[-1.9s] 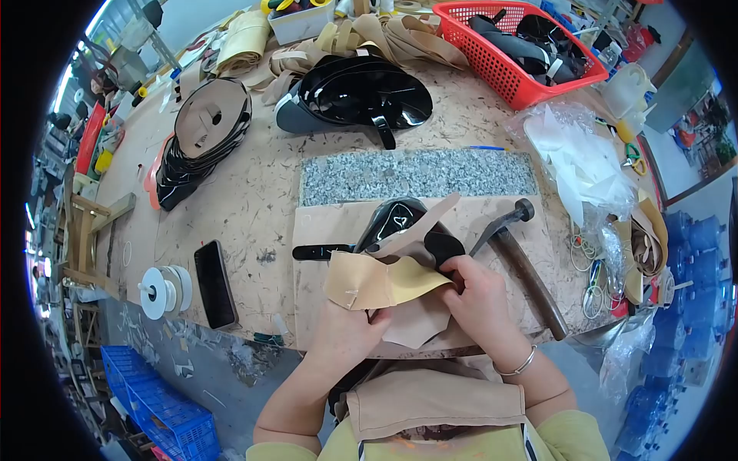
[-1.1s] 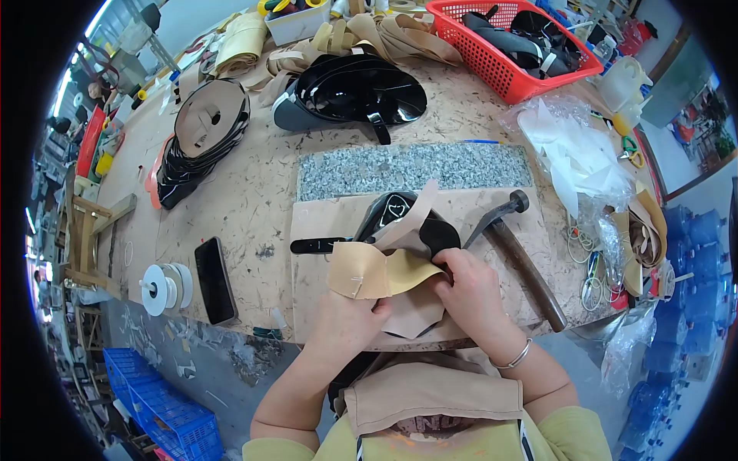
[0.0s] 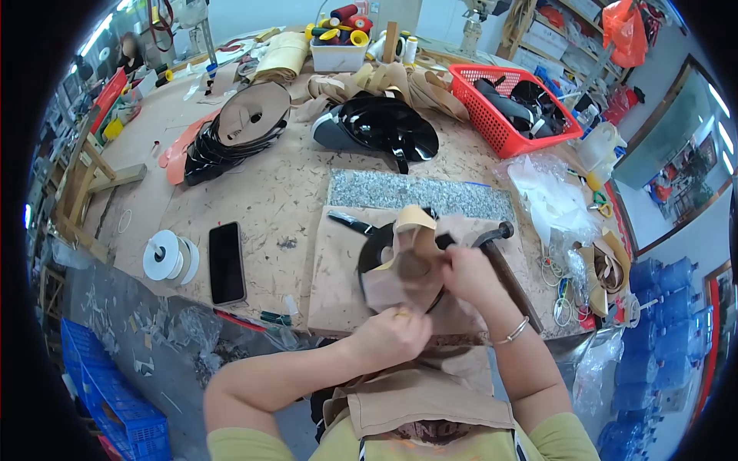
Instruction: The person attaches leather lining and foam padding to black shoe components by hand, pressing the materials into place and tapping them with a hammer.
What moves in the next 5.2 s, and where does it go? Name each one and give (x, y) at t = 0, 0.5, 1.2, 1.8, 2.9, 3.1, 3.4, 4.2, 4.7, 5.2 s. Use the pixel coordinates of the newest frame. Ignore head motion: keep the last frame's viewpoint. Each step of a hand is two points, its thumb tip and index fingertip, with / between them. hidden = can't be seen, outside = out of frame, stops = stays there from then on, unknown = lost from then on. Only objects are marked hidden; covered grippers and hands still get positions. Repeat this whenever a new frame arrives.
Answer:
black patent shoe upper: (383, 248) (359, 259) (366, 252) (359, 262) (362, 235) (403, 255) (391, 252) (436, 218) (416, 235) (410, 239)
tan leather shoe lining: (409, 259) (390, 279) (411, 269) (386, 267) (384, 258) (399, 285) (402, 262) (418, 259) (407, 253) (406, 259)
left hand: (406, 336)/(414, 321) (410, 350)/(401, 323) (385, 309)/(402, 271) (418, 336)/(404, 285) (443, 313)/(424, 269) (372, 324)/(374, 294) (403, 326)/(402, 301) (402, 280)/(409, 268) (389, 237)/(388, 233) (378, 253)/(378, 237)
right hand: (443, 265)/(445, 267) (421, 268)/(422, 260) (422, 274)/(428, 263) (419, 253)/(428, 246) (425, 255)/(427, 247) (436, 285)/(440, 273) (430, 248)/(432, 235) (433, 296)/(444, 280) (382, 358)/(389, 339) (380, 336)/(391, 305)

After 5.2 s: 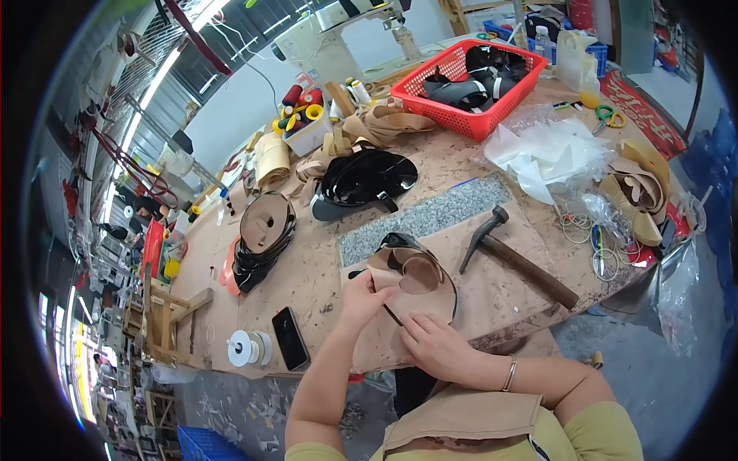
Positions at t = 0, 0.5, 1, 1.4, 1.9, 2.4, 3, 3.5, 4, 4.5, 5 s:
black patent shoe upper: (409, 271) (411, 270) (407, 264) (405, 261) (401, 250) (374, 271) (359, 269) (357, 274) (366, 277) (391, 262) (406, 264)
tan leather shoe lining: (413, 288) (415, 286) (409, 288) (408, 285) (407, 286) (395, 259) (384, 256) (383, 259) (385, 262) (389, 286) (411, 278)
left hand: (392, 292)/(389, 279) (395, 289)/(389, 275) (393, 273)/(389, 258) (394, 268)/(386, 258) (390, 277)/(383, 269) (409, 272)/(407, 258) (388, 257)/(385, 246) (383, 263)/(380, 250) (394, 275)/(384, 255) (391, 320)/(382, 295) (436, 338)/(422, 310)
right hand: (409, 359)/(406, 331) (406, 353)/(404, 327) (404, 328)/(403, 313) (404, 325)/(404, 310) (433, 309)/(426, 283) (410, 307)/(409, 292) (398, 301)/(395, 278) (397, 298)/(397, 277) (403, 301)/(404, 282) (444, 297)/(432, 276) (436, 312)/(431, 291)

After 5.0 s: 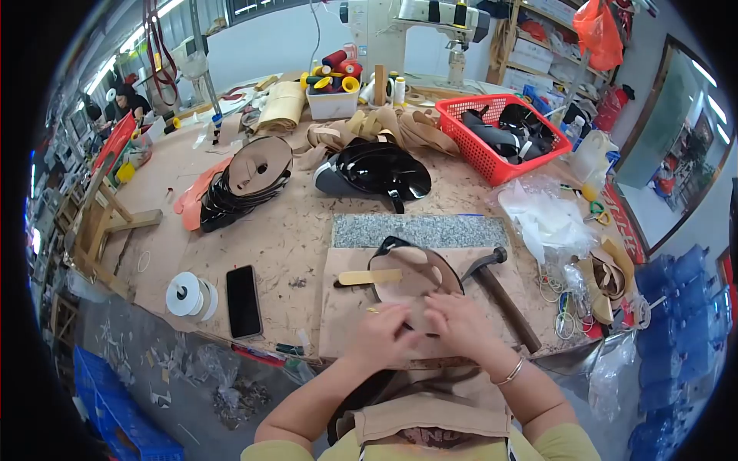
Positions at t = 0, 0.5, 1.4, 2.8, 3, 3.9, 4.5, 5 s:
black patent shoe upper: (413, 265) (409, 262) (424, 263) (426, 261) (426, 264) (402, 263) (428, 257) (423, 266)
tan leather shoe lining: (413, 280) (411, 285) (424, 296) (430, 286) (432, 293) (424, 291) (424, 286) (400, 268)
left hand: (421, 345)/(409, 314) (384, 259)/(374, 258) (394, 325)/(397, 318) (412, 329)/(415, 314) (408, 318)/(411, 309) (406, 322)/(408, 320) (389, 328)/(394, 317) (410, 319)/(408, 300)
right hand: (428, 320)/(427, 299) (432, 250)/(432, 247) (445, 333)/(445, 317) (435, 326)/(442, 322) (440, 331)/(452, 327) (431, 329)/(435, 324) (409, 340)/(409, 310) (419, 288)/(405, 290)

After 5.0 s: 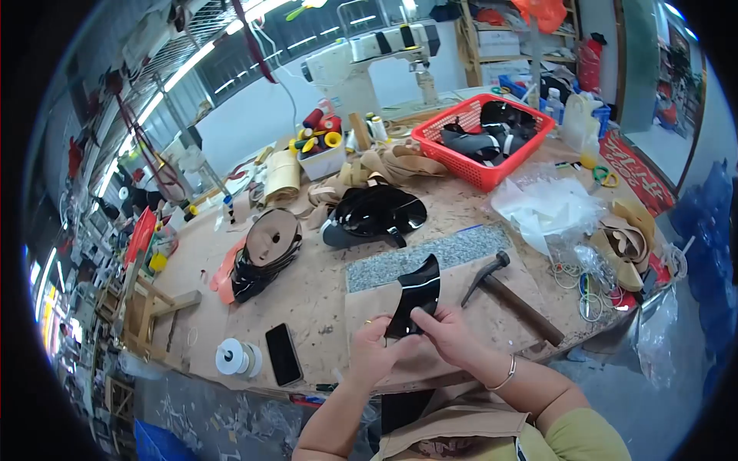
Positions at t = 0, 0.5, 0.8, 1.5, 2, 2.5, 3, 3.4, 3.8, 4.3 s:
black patent shoe upper: (415, 295) (421, 291) (421, 284) (428, 277) (397, 297) stops
tan leather shoe lining: (394, 302) (404, 305) (401, 299) (432, 296) (403, 322) (409, 320) stops
left hand: (415, 344)/(410, 327) (444, 337)/(422, 343) (432, 334)/(423, 331) (416, 342)/(415, 325) (404, 387)/(387, 362) (407, 395)/(390, 371) (396, 395)/(390, 378) (392, 404)/(388, 387) (393, 404)/(390, 389) (392, 397)/(382, 382)
right hand: (414, 315)/(403, 319) (442, 278)/(422, 295) (441, 290)/(429, 299) (436, 319)/(430, 311) (384, 361)/(359, 349) (363, 350)/(360, 345) (361, 367)/(367, 363) stops

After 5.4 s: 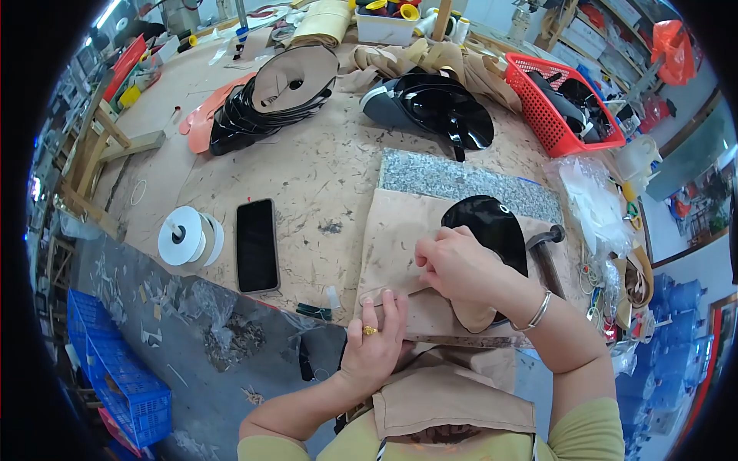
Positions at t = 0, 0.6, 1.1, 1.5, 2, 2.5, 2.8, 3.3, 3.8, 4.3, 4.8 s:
black patent shoe upper: (487, 236) (487, 249) (424, 259) (434, 258) (439, 262) (430, 276) (428, 275) (435, 275) (508, 199) (460, 182) (431, 170)
tan leather shoe lining: (473, 305) (466, 281) (417, 242) (425, 242) (429, 245) (423, 248) (415, 248) (423, 246) (498, 175) (448, 161) (445, 190)
wooden-handled hammer: (547, 256) (547, 256) (547, 256) (547, 256) (547, 256) (564, 263) (500, 270) (511, 240) (610, 255) (526, 224) (507, 239)
left hand: (402, 341)/(398, 299) (441, 351)/(419, 287) (454, 349)/(424, 290) (462, 342)/(428, 283) (451, 339)/(436, 274) (452, 333)/(433, 290) (450, 331)/(430, 295) (438, 328)/(428, 311) (509, 239)/(502, 221) (444, 217)/(442, 214) (414, 220)/(414, 205)
right hand: (429, 276)/(427, 266) (501, 269)/(501, 260) (459, 274)/(470, 275) (470, 261)/(481, 261) (467, 262)/(476, 260) (558, 269)/(565, 247) (504, 292)/(505, 269) (507, 258)/(512, 243) (597, 262)/(606, 239) (528, 244)/(533, 217) (508, 255)/(511, 225)

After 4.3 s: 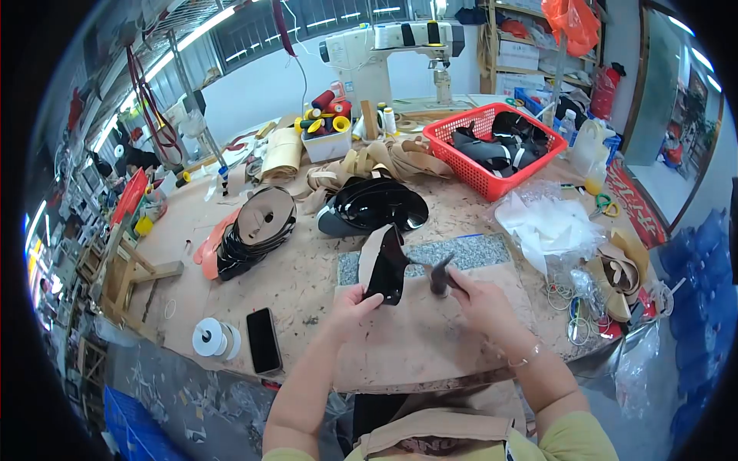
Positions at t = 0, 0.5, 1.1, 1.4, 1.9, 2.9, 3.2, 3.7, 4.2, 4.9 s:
black patent shoe upper: (386, 267) (362, 266) (337, 286) (371, 345) (265, 214) (262, 205) hidden hidden hidden (279, 215)
tan leather shoe lining: (372, 256) (376, 277) (345, 278) (380, 335) (266, 208) (265, 196) hidden hidden hidden (283, 213)
wooden-handled hammer: (450, 281) (426, 300) (373, 295) (398, 321) (488, 307) (484, 303) (492, 309) stops
small curled tan leather piece: (542, 423) (542, 423) (542, 423) (542, 423) (542, 423) (542, 423) (542, 423) (542, 423) (568, 420) (617, 409)
left hand: (379, 297)/(381, 295) (357, 304)/(356, 294) (354, 330)/(358, 320) (368, 341)/(372, 330) (270, 240)/(263, 238) (249, 213)/(245, 208) (267, 205)/(258, 194) (559, 369)/(585, 351) (546, 366)/(566, 343) (438, 408)/(435, 384)
right hand: (456, 296)/(453, 274) (431, 311)/(426, 288) (387, 307)/(375, 283) (407, 333)/(395, 310) (479, 314)/(470, 292) (480, 316)/(475, 293) (469, 315)/(466, 296) (541, 439)/(540, 438) (493, 353)/(489, 352) (629, 407)/(632, 405)

